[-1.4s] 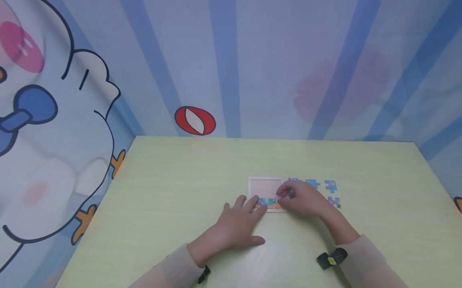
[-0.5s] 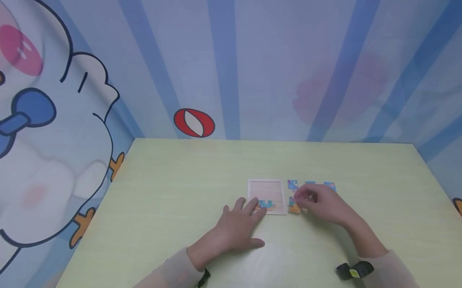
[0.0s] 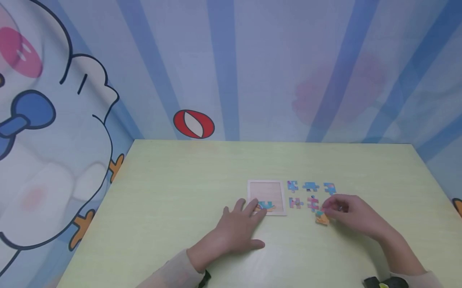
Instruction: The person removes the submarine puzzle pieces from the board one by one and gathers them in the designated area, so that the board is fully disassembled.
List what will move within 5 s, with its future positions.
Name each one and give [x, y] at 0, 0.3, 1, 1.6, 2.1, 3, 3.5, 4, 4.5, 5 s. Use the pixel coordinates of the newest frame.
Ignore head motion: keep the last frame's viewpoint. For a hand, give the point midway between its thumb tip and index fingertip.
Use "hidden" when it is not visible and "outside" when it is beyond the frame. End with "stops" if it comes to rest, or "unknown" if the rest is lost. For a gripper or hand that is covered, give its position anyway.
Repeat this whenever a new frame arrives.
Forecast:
orange and blue corner puzzle piece: [322, 218] [336, 224] stops
teal and orange edge puzzle piece: [267, 206] [267, 206] [267, 206] [267, 206] [267, 206] [267, 206] [265, 206] [266, 206] [279, 206] [302, 212]
right hand: [315, 204] [325, 210] [329, 210] [317, 202] [283, 199] [267, 202] [268, 200] [268, 198] [280, 198] [300, 203]

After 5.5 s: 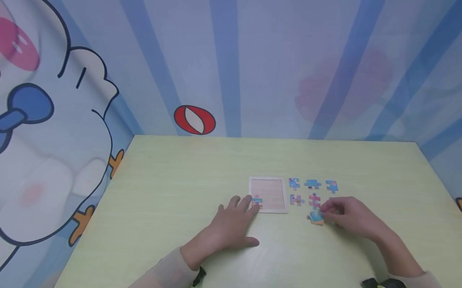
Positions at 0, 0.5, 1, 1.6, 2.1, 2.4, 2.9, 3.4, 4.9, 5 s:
orange, blue and pink corner puzzle piece: [258, 201] [258, 201] [258, 201] [258, 201] [258, 201] [258, 201] [256, 203] [256, 203] [294, 214] [295, 215]
right hand: [313, 209] [312, 209] [306, 205] [278, 197] [257, 195] [254, 196] [254, 197] [255, 193] [287, 201] [289, 201]

